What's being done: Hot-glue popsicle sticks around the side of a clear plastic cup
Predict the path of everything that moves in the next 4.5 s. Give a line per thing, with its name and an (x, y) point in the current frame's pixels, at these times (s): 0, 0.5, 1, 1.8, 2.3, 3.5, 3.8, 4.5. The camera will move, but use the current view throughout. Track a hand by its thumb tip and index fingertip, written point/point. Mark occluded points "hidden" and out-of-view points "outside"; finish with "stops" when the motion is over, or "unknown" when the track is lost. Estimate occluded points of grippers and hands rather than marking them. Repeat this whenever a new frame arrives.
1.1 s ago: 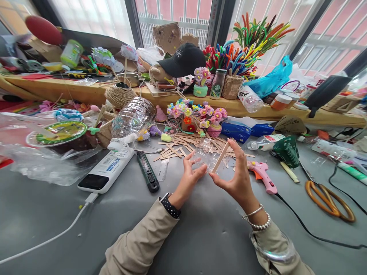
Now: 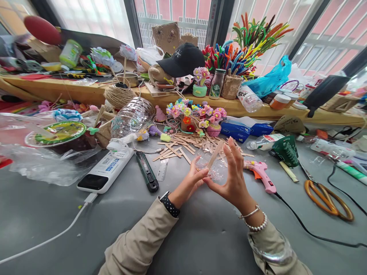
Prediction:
clear plastic cup: (213, 163) (212, 155) (210, 155) (205, 157) (206, 159) (208, 159) (208, 159) (201, 153)
wooden popsicle stick: (214, 156) (200, 145) (199, 144) (216, 155) (228, 172) (219, 166) (219, 166) (211, 151)
left hand: (208, 168)/(201, 155) (193, 156)/(208, 157) (191, 155)/(210, 157) (209, 170)/(187, 148) (213, 178)/(186, 151) (202, 170)/(195, 167) (201, 170)/(195, 165) (204, 165)/(188, 148)
right hand: (207, 176)/(225, 146) (219, 165)/(240, 141) (220, 166)/(233, 142) (219, 164)/(229, 144) (210, 182)/(217, 145) (235, 158)/(232, 172) (234, 157)/(233, 172) (228, 161)/(232, 150)

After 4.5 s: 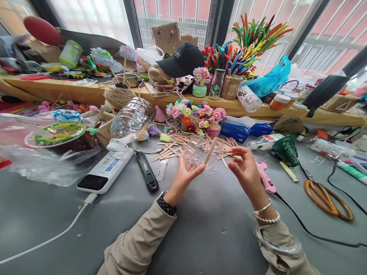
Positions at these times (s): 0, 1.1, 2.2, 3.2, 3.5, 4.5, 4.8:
clear plastic cup: (201, 154) (210, 159) (201, 167) (197, 163) (186, 156) (202, 165) (198, 162)
wooden popsicle stick: (210, 151) (214, 154) (198, 176) (195, 169) (186, 159) (200, 173) (195, 163)
left hand: (203, 165)/(188, 148) (207, 167)/(195, 151) (188, 155)/(188, 151) (203, 171)/(187, 145) (190, 156)/(173, 141) (206, 183)/(189, 145) (201, 166)/(183, 146)
right hand: (228, 161)/(232, 150) (208, 172)/(225, 143) (222, 163)/(221, 150) (222, 161)/(220, 156) (219, 164)/(217, 159) (228, 166)/(223, 162) (233, 164)/(229, 166)

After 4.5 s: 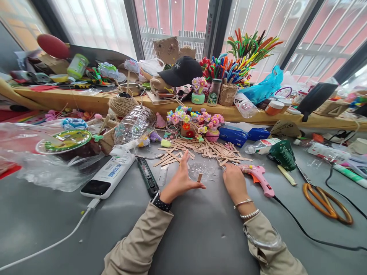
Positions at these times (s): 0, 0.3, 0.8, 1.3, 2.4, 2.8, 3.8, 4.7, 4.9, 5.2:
clear plastic cup: (201, 170) (197, 166) (194, 164) (198, 167) (206, 173) (206, 173) (206, 174) (206, 175) (207, 175) (204, 168)
wooden popsicle stick: (200, 178) (195, 168) (194, 166) (198, 167) (203, 174) (205, 175) (205, 175) (205, 176) (205, 176) (197, 168)
wooden popsicle stick: hidden (227, 167) (203, 164) (201, 166) (207, 174) (207, 175) (207, 175) (208, 176) (208, 176) (200, 167)
left hand: (206, 187)/(189, 150) (201, 170)/(183, 152) (200, 166)/(183, 153) (204, 171)/(185, 154) (209, 177)/(194, 158) (209, 180)/(195, 158) (210, 179)/(196, 158) (210, 182)/(197, 159) (211, 182)/(198, 159) (202, 168)/(193, 156)
right hand: (227, 170)/(223, 167) (232, 168)/(228, 170) (207, 174)/(208, 169) (205, 178)/(206, 169) (204, 193)/(208, 157) (205, 193)/(209, 157) (203, 194)/(208, 158) (204, 195)/(207, 159) (204, 194)/(208, 159) (205, 196)/(220, 151)

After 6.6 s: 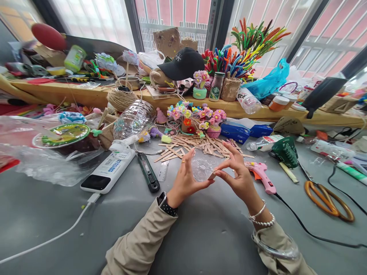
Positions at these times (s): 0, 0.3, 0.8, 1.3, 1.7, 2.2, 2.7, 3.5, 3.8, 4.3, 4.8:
clear plastic cup: (199, 164) (202, 169) (199, 167) (199, 167) (199, 168) (195, 160) (197, 155) (201, 156) (202, 155) (199, 158) (199, 159)
wooden popsicle stick: (203, 171) (211, 177) (207, 168) (207, 168) (208, 173) (206, 168) (204, 170) (205, 171) (206, 164) stops
wooden popsicle stick: (213, 175) (213, 175) (217, 169) (231, 172) (211, 171) (236, 159) (210, 172) (210, 173) (212, 166) (209, 165) (209, 164)
right hand: (216, 172)/(215, 172) (216, 172)/(215, 172) (223, 163)/(221, 163) (242, 155)/(239, 156) (213, 168)/(213, 169) (234, 157)/(232, 165) (219, 168)/(219, 177) (212, 169)/(212, 178) (216, 165)/(218, 175) (216, 165)/(216, 172) (218, 167)/(215, 166)

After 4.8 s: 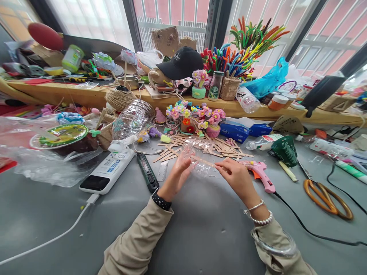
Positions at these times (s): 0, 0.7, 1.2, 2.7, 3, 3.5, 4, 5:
left hand: (190, 158)/(189, 146) (193, 161)/(193, 148) (191, 159)/(190, 146) (195, 162)/(192, 146) (191, 159)/(189, 144) (194, 161)/(191, 146) (192, 160)/(190, 144) (196, 163)/(194, 148)

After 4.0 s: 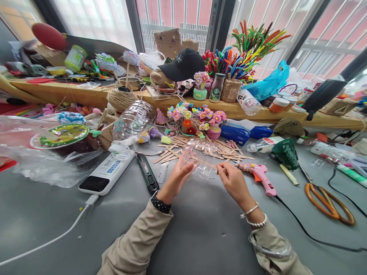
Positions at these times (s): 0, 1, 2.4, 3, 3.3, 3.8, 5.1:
clear plastic cup: (201, 160) (203, 162) (202, 162) (201, 162) (200, 163) (196, 162) (186, 149)
wooden popsicle stick: (206, 163) (205, 167) (205, 165) (209, 166) (210, 166) (211, 165) (202, 155)
wooden popsicle stick: (210, 166) (210, 170) (221, 174) (233, 189) (232, 191) (227, 192) (224, 171)
left hand: (193, 162)/(191, 146) (197, 165)/(195, 150) (195, 165)/(194, 149) (190, 167)/(194, 149) (186, 166)/(193, 147) (178, 159)/(197, 149) (169, 148)/(187, 146)

